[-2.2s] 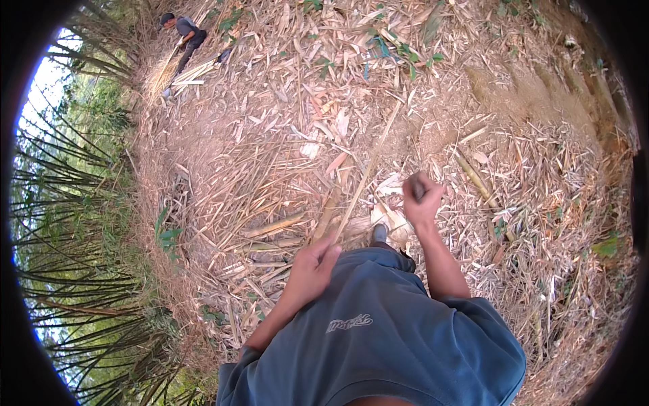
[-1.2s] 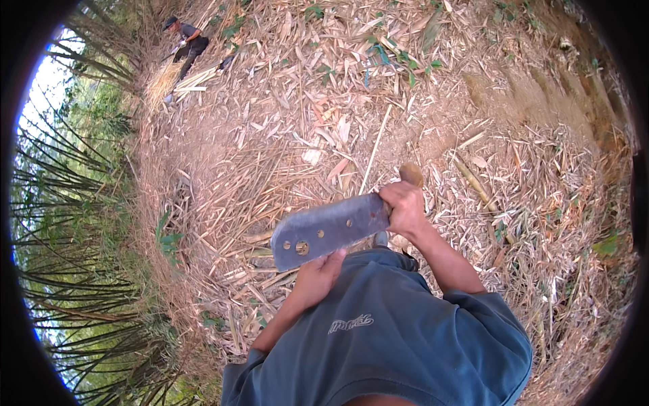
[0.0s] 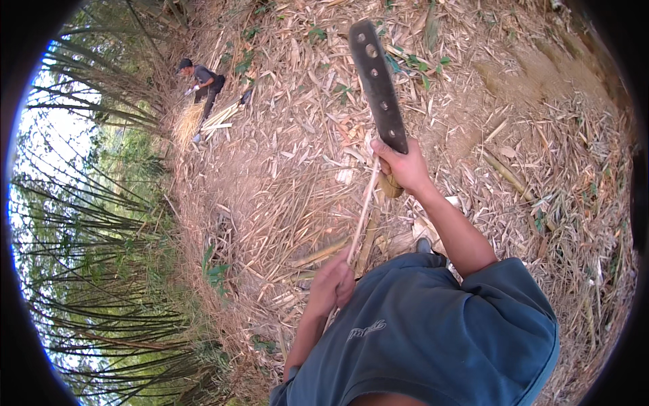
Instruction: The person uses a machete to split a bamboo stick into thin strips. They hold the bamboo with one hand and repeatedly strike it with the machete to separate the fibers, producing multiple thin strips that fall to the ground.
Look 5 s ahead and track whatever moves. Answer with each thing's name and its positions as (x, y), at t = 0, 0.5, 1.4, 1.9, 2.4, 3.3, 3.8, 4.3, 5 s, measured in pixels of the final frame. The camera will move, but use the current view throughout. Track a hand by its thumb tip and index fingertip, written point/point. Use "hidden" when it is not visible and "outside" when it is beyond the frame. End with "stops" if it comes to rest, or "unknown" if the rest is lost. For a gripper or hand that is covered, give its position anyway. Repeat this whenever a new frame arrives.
machete with perforated blade and wooden handle: (383, 105) (334, 201) (356, 180) (348, 203) (336, 213) (326, 259) (346, 175) (345, 203) (333, 231)
thin bamboo strip: (362, 218) (337, 228) (353, 236) (347, 230) (338, 238) (332, 216) (340, 233) (346, 238) (327, 254)
left hand: (343, 262)/(354, 245) (330, 253)/(342, 235) (348, 270)/(352, 278) (342, 262)/(345, 242) (337, 263)/(341, 243) (332, 265)/(329, 247) (342, 274)/(343, 255) (348, 276)/(348, 256) (321, 264)/(335, 252)
right hand: (372, 145)/(380, 158) (375, 201)/(383, 198) (390, 199)/(396, 194) (387, 205)/(387, 198) (366, 192)/(369, 186) (362, 229)/(365, 223) (380, 192)/(385, 190) (389, 207)/(386, 199) (370, 219)/(380, 218)

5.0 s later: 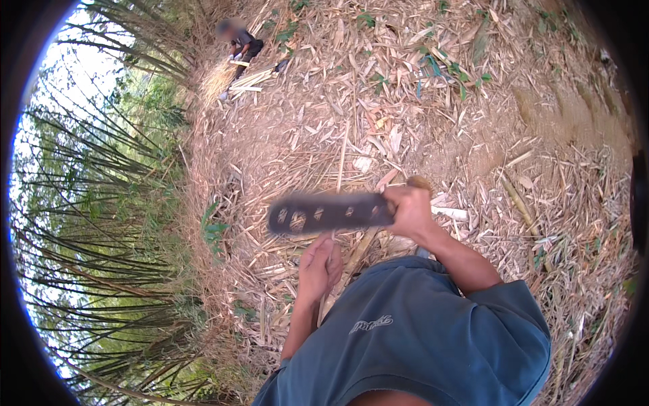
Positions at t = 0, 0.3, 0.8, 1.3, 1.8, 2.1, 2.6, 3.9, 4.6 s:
machete with perforated blade and wooden handle: (345, 211) (348, 183) (351, 190) (413, 146) (393, 168) (377, 196) (384, 185) (489, 116) (383, 182)
thin bamboo strip: (335, 231) (338, 220) (349, 225) (360, 216) (381, 211) (370, 218) (374, 215) (404, 200) (363, 215)
left hand: (326, 240)/(343, 232) (332, 246)/(341, 227) (343, 253)/(352, 234) (353, 241)/(364, 222) (370, 239)/(379, 221) (368, 238)/(371, 217) (368, 240)/(374, 222) (372, 232)/(386, 216) (362, 224)/(373, 211)
right hand: (383, 208)/(393, 209) (386, 196)/(391, 193) (388, 198)/(391, 193) (417, 175)/(421, 176) (421, 190)/(421, 182) (412, 204)/(418, 199) (420, 203)/(418, 195) (452, 137)/(454, 143) (409, 199)/(414, 192)

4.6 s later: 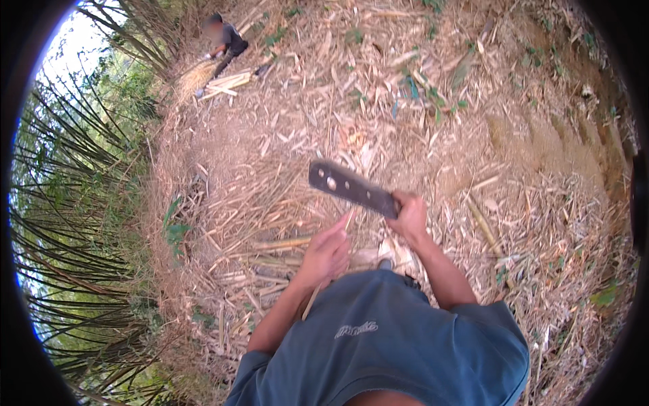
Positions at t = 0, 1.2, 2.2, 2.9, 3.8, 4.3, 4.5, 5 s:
machete with perforated blade and wooden handle: (363, 193) hidden hidden hidden (352, 214) (375, 222) (387, 231) (469, 215)
thin bamboo strip: (345, 223) (291, 206) hidden hidden hidden (401, 206) (414, 224) (448, 231)
left hand: (344, 232)/(355, 220) (286, 236)/(289, 229) (325, 220)/(323, 219) (329, 212)/(329, 213) (348, 212)/(350, 214) (372, 227)/(375, 230) (382, 245)/(386, 250) (438, 238)/(437, 247)
right hand: (387, 211)/(392, 205) (420, 279)/(423, 281) (424, 263)/(426, 263) (416, 260)/(419, 259) (371, 234)/(375, 223) (390, 248)/(398, 240) (403, 256)/(411, 249) (462, 247)/(467, 243)

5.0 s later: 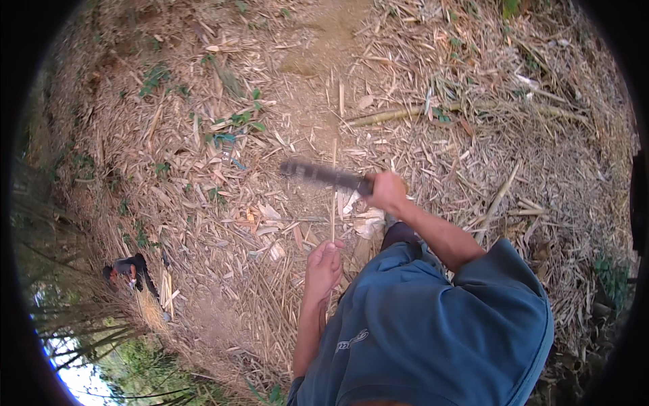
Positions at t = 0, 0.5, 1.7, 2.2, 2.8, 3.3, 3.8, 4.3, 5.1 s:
machete with perforated blade and wooden handle: (337, 179) (399, 111) (515, 101) (571, 170) (581, 163) (516, 112) (553, 155) (519, 128) (533, 134)
thin bamboo strip: (333, 225) (392, 121) (492, 79) (529, 79) (522, 112) (538, 136) (525, 129) (541, 135) (518, 111)
left hand: (333, 241)/(343, 244) (383, 134)/(387, 146) (476, 71)/(475, 82) (497, 60)/(496, 69) (496, 92)/(495, 104) (517, 113)/(519, 126) (513, 115)/(516, 127) (516, 113)/(520, 123) (511, 105)/(513, 116)
right hand: (367, 200)/(367, 190) (418, 128)/(422, 123) (520, 119)/(525, 125) (565, 162)/(560, 168) (559, 138)/(555, 143) (535, 144)/(533, 152) (537, 164)/(535, 171) (526, 149)/(526, 160) (528, 151)/(528, 157)

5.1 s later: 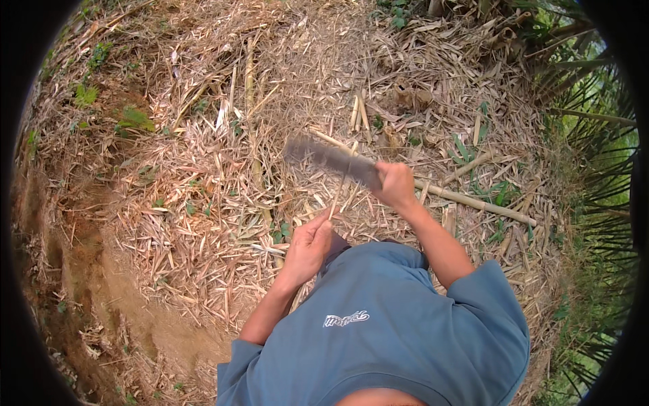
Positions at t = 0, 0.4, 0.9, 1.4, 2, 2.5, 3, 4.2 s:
machete with perforated blade and wooden handle: (345, 164) (390, 131) (337, 185) (351, 162) (387, 142) (407, 129) (433, 126) (401, 156)
thin bamboo strip: (334, 205) (327, 201) (336, 203) (345, 202) (282, 164) (284, 185) (302, 193) (352, 189)
left hand: (331, 221)/(339, 210) (322, 212)/(336, 197) (336, 215)/(343, 201) (344, 227)/(350, 211) (271, 159)/(275, 155) (271, 182)/(275, 181) (290, 192)/(295, 189) (339, 225)/(339, 233)
right hand: (372, 178)/(378, 177) (385, 167)/(388, 168) (371, 185)/(379, 184) (385, 167)/(388, 171) (374, 177)/(370, 187) (376, 162)/(375, 170) (398, 152)/(399, 158) (407, 173)/(412, 178)

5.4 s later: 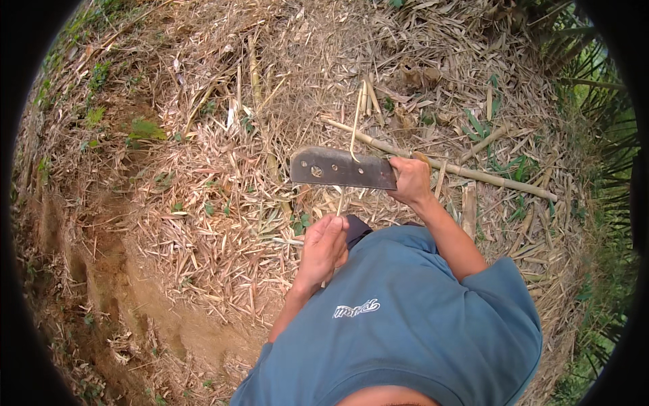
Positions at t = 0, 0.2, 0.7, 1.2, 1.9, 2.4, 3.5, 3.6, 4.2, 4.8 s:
machete with perforated blade and wooden handle: (355, 171) (338, 212) (368, 143) (417, 106) (348, 200) (362, 161) (371, 130) (374, 133) (359, 142) (416, 85)
thin bamboo strip: (342, 198) (350, 173) (348, 198) (366, 193) (351, 171) (349, 199) (350, 188) (353, 190) (348, 196) (360, 208)
left hand: (338, 220)/(345, 227) (338, 221)/(346, 231) (339, 232)/(346, 243) (340, 246)/(347, 253) (351, 218)/(352, 221) (349, 232)/(356, 240) (339, 230)/(344, 246) (340, 233)/(344, 249) (335, 241)/(338, 257) (340, 235)/(358, 241)
right hand: (383, 174)/(393, 176) (374, 185)/(384, 183) (386, 159)/(394, 159) (414, 125)/(418, 133) (374, 187)/(387, 184) (387, 162)/(395, 162) (387, 156)/(394, 156) (391, 152)/(397, 152) (385, 154)/(393, 158) (390, 120)/(395, 131)

